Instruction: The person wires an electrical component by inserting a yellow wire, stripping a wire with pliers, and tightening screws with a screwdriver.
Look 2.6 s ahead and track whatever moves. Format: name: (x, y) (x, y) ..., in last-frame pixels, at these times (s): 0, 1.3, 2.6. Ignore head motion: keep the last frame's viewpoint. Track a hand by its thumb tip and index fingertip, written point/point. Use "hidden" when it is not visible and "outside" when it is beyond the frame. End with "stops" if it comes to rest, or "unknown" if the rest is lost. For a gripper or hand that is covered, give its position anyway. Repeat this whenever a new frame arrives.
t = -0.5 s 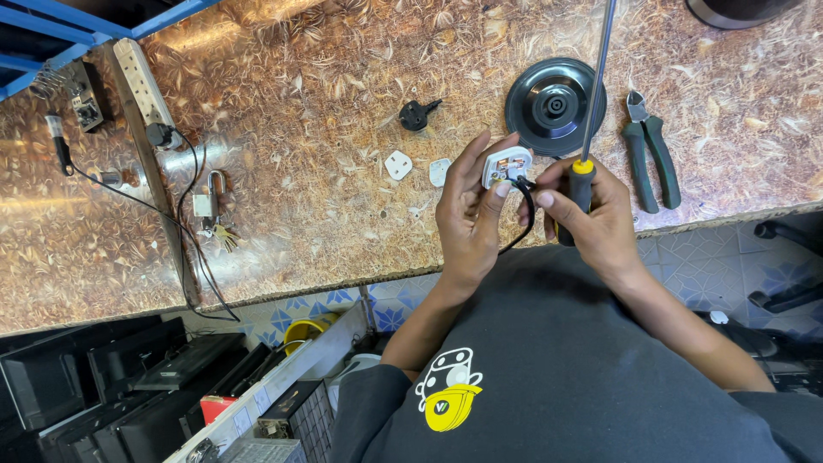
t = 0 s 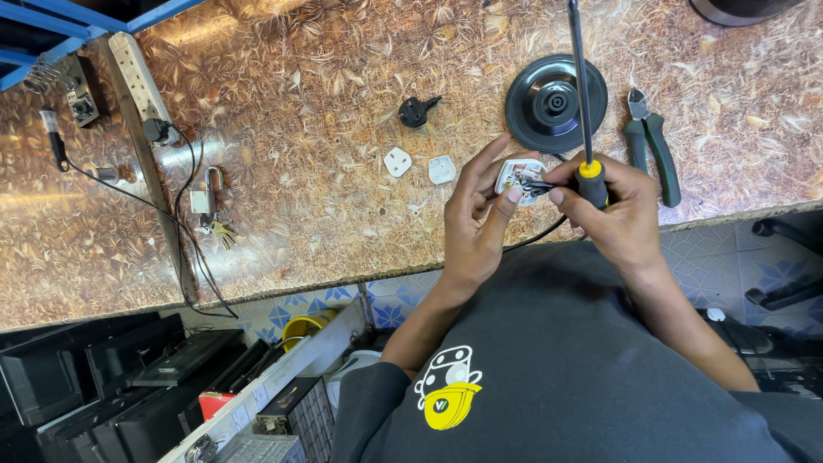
black and yellow screwdriver: (589, 168) (561, 163) (573, 161)
black power cord: (558, 223) (542, 251) (546, 236)
left hand: (514, 191)/(501, 137) (508, 198)/(496, 146) (520, 197)/(520, 147)
right hand: (549, 192)/(553, 178) (541, 208)/(541, 199) (534, 194)/(542, 173)

